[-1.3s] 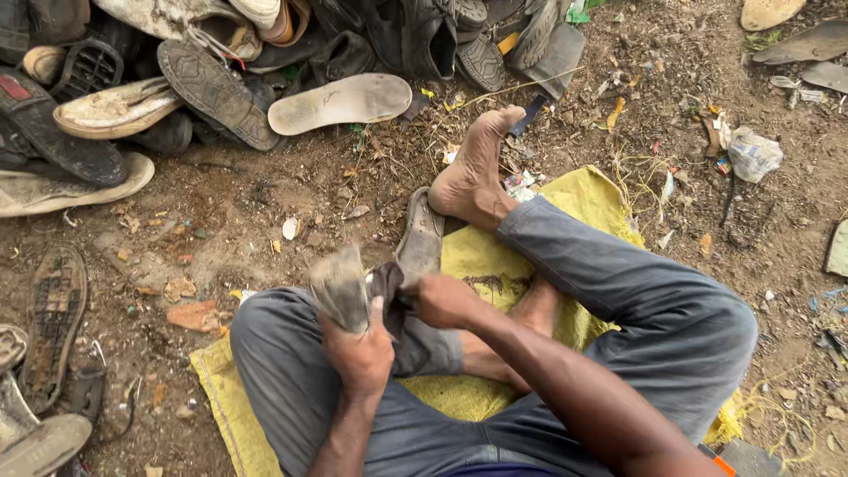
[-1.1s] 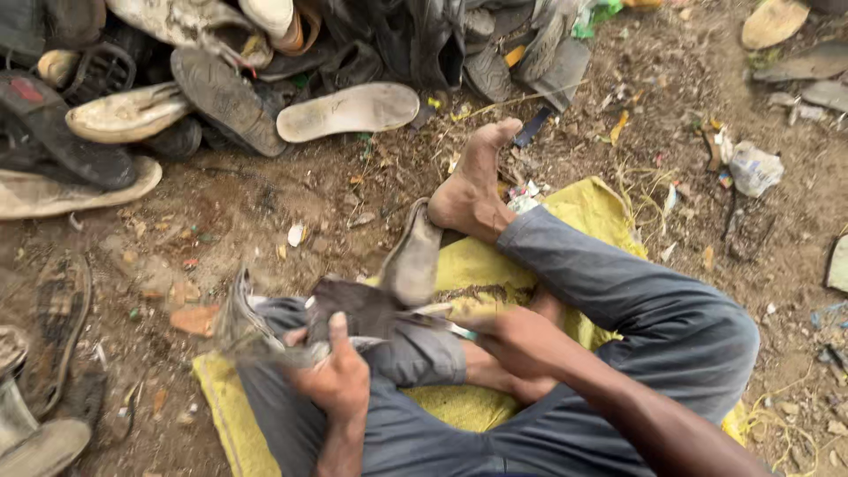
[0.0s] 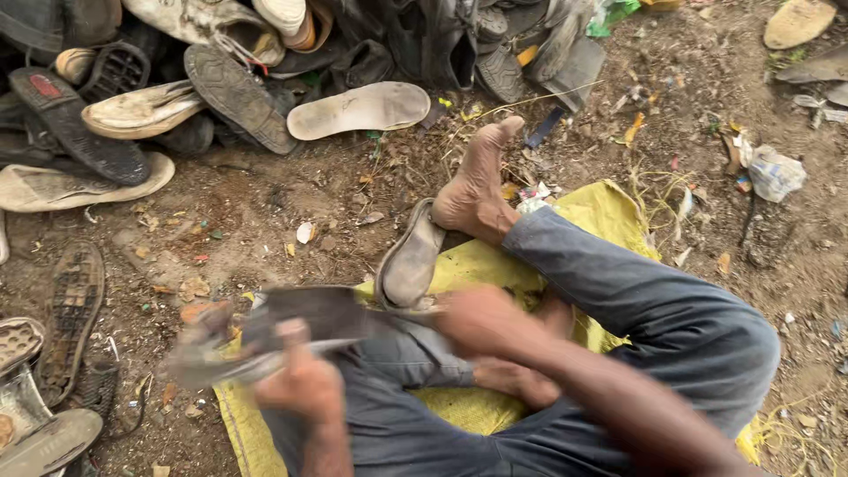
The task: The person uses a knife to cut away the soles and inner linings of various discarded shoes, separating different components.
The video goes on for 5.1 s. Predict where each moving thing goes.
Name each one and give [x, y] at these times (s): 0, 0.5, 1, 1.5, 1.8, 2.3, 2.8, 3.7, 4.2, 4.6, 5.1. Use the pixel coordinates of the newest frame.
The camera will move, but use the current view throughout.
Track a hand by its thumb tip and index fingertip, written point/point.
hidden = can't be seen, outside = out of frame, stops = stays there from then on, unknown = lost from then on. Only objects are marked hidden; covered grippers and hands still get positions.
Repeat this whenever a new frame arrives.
knife with teal handle: [413, 311] [461, 296] [449, 289] [454, 294] [455, 271] [459, 259] [440, 288] [452, 265] [462, 255] [457, 256] [445, 255]
worn grey-brown shoe upper: [281, 331] [398, 203] [429, 235] hidden hidden hidden hidden hidden hidden hidden hidden
dark laced shoe with dusty sole: [240, 98] [240, 98] [240, 98] [240, 98] [240, 98] [240, 98] [235, 98] [398, 225] [404, 225] [408, 216] [398, 223]
thin grey insole: hidden hidden hidden hidden hidden hidden hidden hidden [381, 247] [51, 48] hidden
left hand: [267, 333]/[233, 345] [388, 235]/[373, 216] [411, 272]/[404, 235] [565, 165]/[555, 109] [406, 248]/[374, 247] [93, 332]/[85, 293] [257, 114]/[229, 120] [410, 255]/[407, 253] [357, 243]/[355, 245] [388, 230]/[387, 228] [409, 260]/[406, 262]
right hand: [453, 331]/[451, 327] [473, 316]/[467, 293] [462, 304]/[449, 284] [459, 307]/[451, 287] [464, 290]/[457, 271] [468, 286]/[463, 264] [453, 310]/[447, 283] [460, 290]/[460, 263] [470, 276]/[470, 253] [466, 276]/[465, 253] [457, 278]/[450, 257]

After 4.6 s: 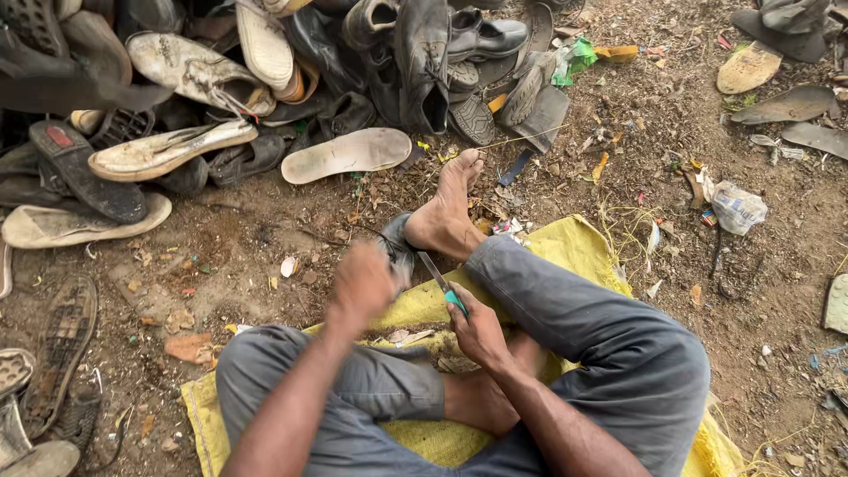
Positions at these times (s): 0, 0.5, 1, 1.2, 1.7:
knife with teal handle: [444, 286] [432, 284] [425, 291] [402, 278] [408, 298]
left hand: [377, 260]/[378, 258] [398, 290]/[395, 291] [394, 277]/[391, 286] [397, 283]/[393, 282] [396, 279]/[393, 274]
right hand: [451, 305]/[452, 284] [442, 307]/[437, 286] [447, 325]/[432, 293] [429, 313]/[415, 280] [413, 309]/[410, 293]

